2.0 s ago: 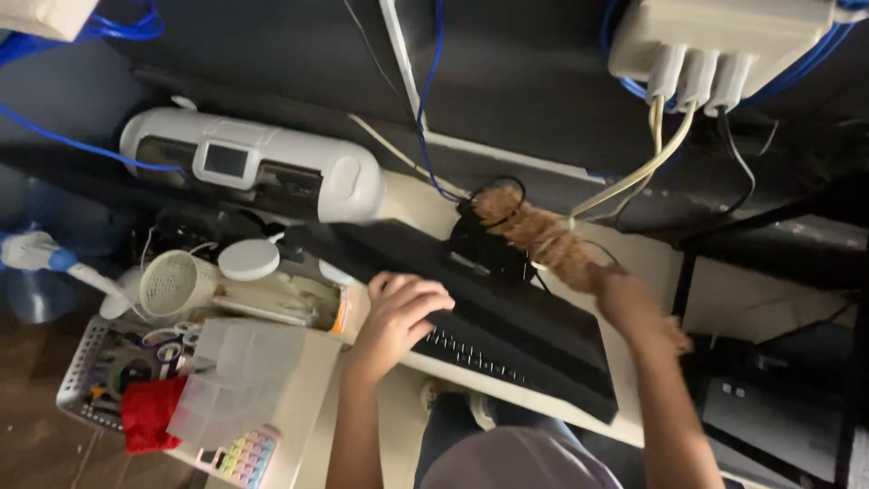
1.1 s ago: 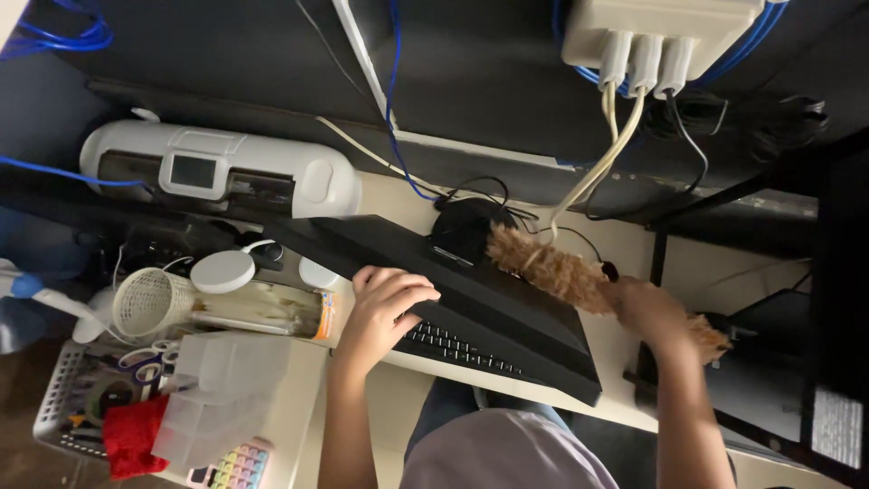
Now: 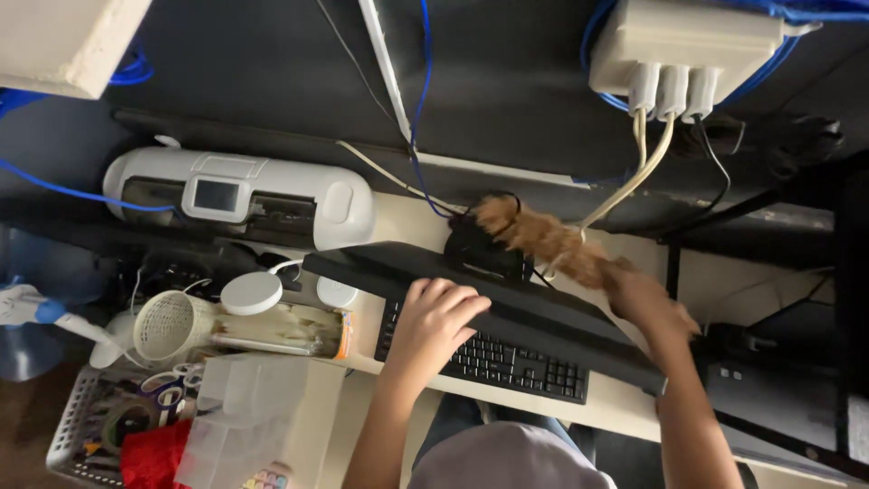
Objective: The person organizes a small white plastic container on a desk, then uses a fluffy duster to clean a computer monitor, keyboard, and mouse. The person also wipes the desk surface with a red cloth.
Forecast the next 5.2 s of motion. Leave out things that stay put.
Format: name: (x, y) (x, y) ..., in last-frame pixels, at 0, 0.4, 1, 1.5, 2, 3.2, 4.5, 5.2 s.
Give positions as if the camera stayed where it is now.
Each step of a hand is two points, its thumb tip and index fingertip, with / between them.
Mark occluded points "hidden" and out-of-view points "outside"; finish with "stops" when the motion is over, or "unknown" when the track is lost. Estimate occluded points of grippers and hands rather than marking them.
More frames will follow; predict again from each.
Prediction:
fluffy orange duster: (581, 261) (626, 318) (646, 342) (603, 312) (607, 344) hidden (609, 360) (577, 342)
black computer monitor with round base: (486, 307) (482, 299) (469, 307) (465, 307) (472, 272) (495, 263) (503, 218) (501, 220)
left hand: (473, 336)/(485, 304) (464, 323)/(475, 289) (451, 329)/(466, 298) (448, 334)/(463, 301) (461, 288)/(465, 258) (497, 261)/(496, 223) (514, 214)/(510, 184) (519, 220)/(521, 194)
right hand: (610, 284)/(598, 265) (632, 381)/(644, 346) (667, 393)/(671, 367) (612, 361)/(609, 352) (610, 379)/(621, 358) (551, 312)/(551, 297) (623, 374)/(613, 355) (575, 360)/(571, 358)

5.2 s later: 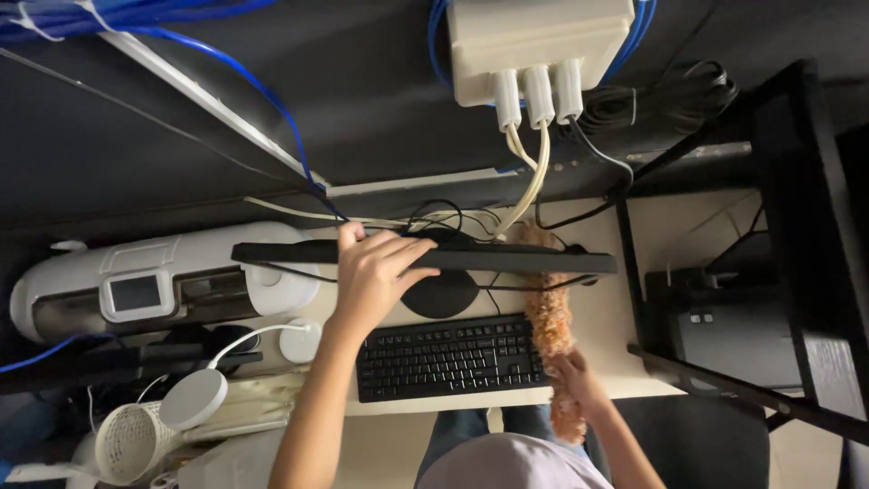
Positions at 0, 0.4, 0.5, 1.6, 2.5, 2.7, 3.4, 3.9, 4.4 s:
fluffy orange duster: (553, 334) (569, 352) (576, 364) (505, 413) (471, 416) (454, 401) (502, 411) (584, 429) (515, 449)
black keyboard: (459, 357) (459, 357) (459, 357) (459, 357) (459, 357) (459, 357) (459, 357) (463, 360) (474, 373)
left hand: (436, 269)/(428, 243) (436, 274)/(426, 249) (437, 279)/(429, 251) (457, 268)/(426, 252) (403, 323)/(385, 311) (352, 362)/(340, 355) (367, 359)/(370, 375) (355, 370)/(363, 361) (331, 396)/(345, 381)
right hand: (555, 354)/(551, 352) (572, 382)/(575, 375) (580, 401)/(587, 391) (534, 459)/(537, 432) (500, 460)/(502, 439) (478, 450)/(479, 425) (513, 463)/(517, 448) (558, 467)/(564, 459) (515, 471)/(519, 457)

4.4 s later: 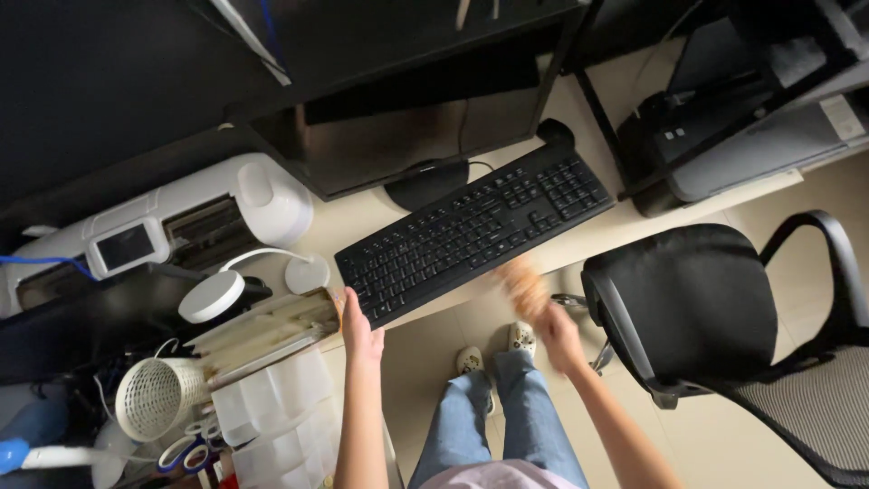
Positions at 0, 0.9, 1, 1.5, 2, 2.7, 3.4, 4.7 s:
fluffy orange duster: (532, 299) (365, 243) (445, 280) (483, 355) (580, 282) (424, 280) (387, 249) (382, 224)
black keyboard: (475, 231) (485, 226) (481, 228) (467, 238) (466, 246) (475, 246) stops
left hand: (344, 291)/(354, 281) (375, 296)/(387, 286) (372, 295)/(383, 287) (361, 283)/(372, 277) (372, 281)/(374, 282) (370, 280)/(375, 288) (311, 203)/(285, 199) (305, 200)/(295, 189)
right hand: (538, 318)/(538, 304) (435, 325)/(429, 303) (450, 314)/(449, 295) (525, 381)/(520, 361) (582, 326)/(586, 315) (441, 301)/(443, 292) (400, 263)/(398, 241) (397, 241)/(393, 221)

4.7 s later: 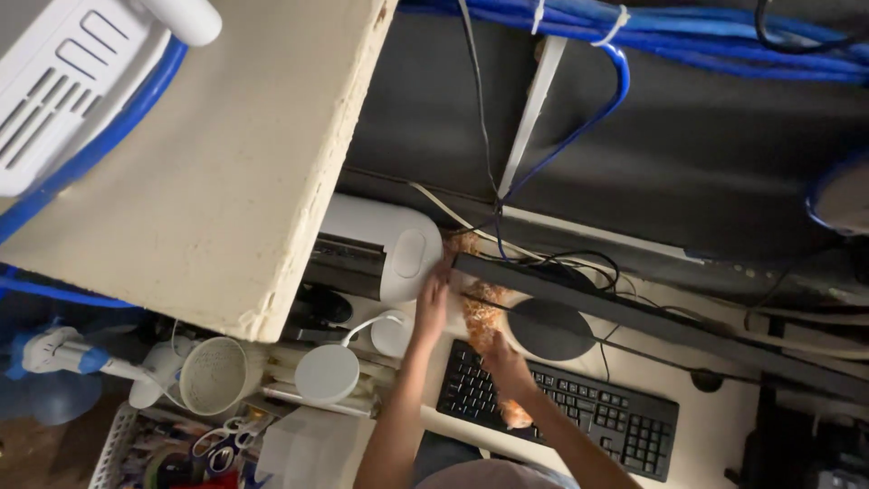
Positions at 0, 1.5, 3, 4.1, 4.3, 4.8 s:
fluffy orange duster: (486, 329) (488, 390) outside outside outside outside
left hand: (444, 282)/(443, 264) (429, 371)/(419, 353) outside outside outside outside
right hand: (489, 357)/(497, 332) (508, 415)/(507, 386) outside outside outside outside

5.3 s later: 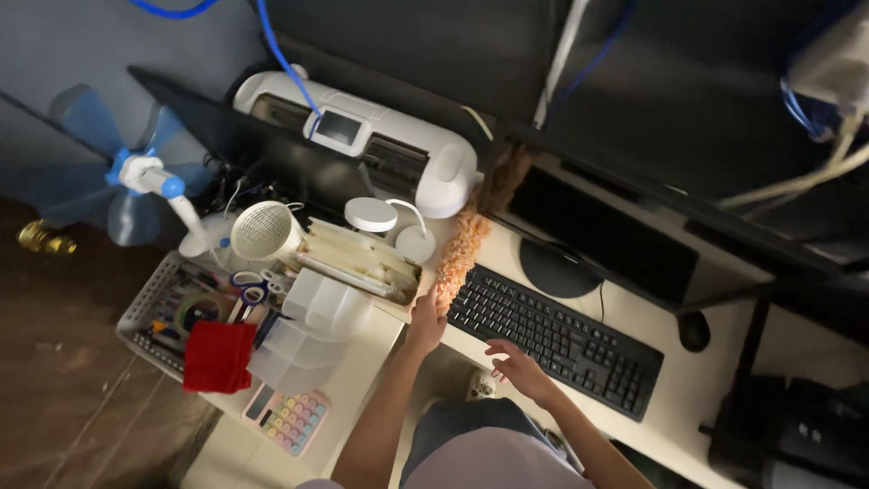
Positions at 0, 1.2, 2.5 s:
fluffy orange duster: (454, 272) (452, 335) (452, 335)
red cloth: (217, 357) (217, 357) (466, 425)
left hand: (443, 317)/(435, 282) (262, 415)/(275, 397) (435, 479)/(458, 431)
right hand: (495, 362)/(489, 343) (307, 484)/(279, 467) (494, 488)/(480, 460)

